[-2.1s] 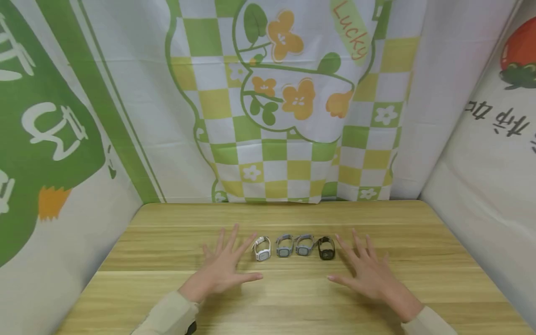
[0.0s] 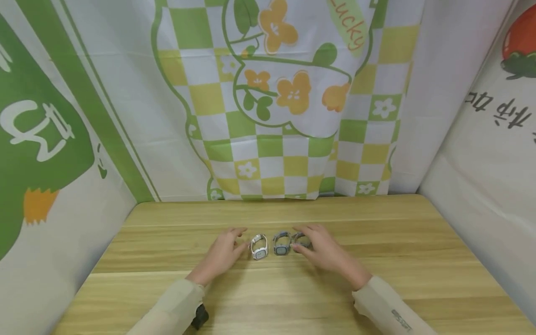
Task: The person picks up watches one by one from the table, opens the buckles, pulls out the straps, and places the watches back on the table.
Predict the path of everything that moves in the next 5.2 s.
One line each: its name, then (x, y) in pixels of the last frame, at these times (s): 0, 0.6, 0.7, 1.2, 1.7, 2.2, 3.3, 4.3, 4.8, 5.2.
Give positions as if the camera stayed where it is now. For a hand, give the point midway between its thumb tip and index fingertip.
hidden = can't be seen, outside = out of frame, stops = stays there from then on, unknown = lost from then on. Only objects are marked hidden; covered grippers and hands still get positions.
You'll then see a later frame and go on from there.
right hand: (285, 234) (273, 235) (270, 236) (263, 234) (258, 231) (255, 233) (255, 235) (256, 232) stops

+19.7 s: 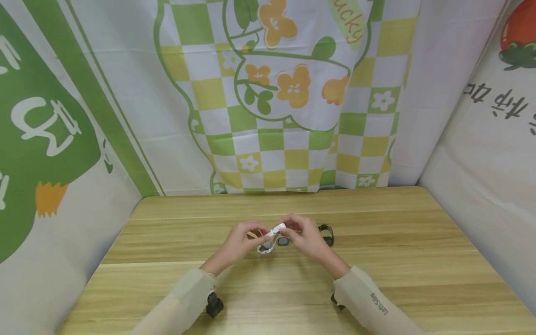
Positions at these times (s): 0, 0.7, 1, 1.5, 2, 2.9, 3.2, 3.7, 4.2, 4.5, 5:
right hand: (271, 226) (272, 224) (271, 222) (271, 216) (273, 214) (279, 214) (281, 214) stops

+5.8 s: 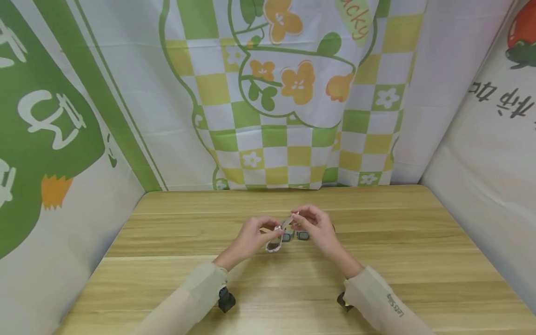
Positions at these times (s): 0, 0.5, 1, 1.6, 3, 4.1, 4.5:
left hand: (276, 228) (278, 225) (279, 224) (274, 222) (268, 219) stops
right hand: (286, 214) (284, 215) (282, 214) (278, 224) (278, 227) (277, 224) (279, 222)

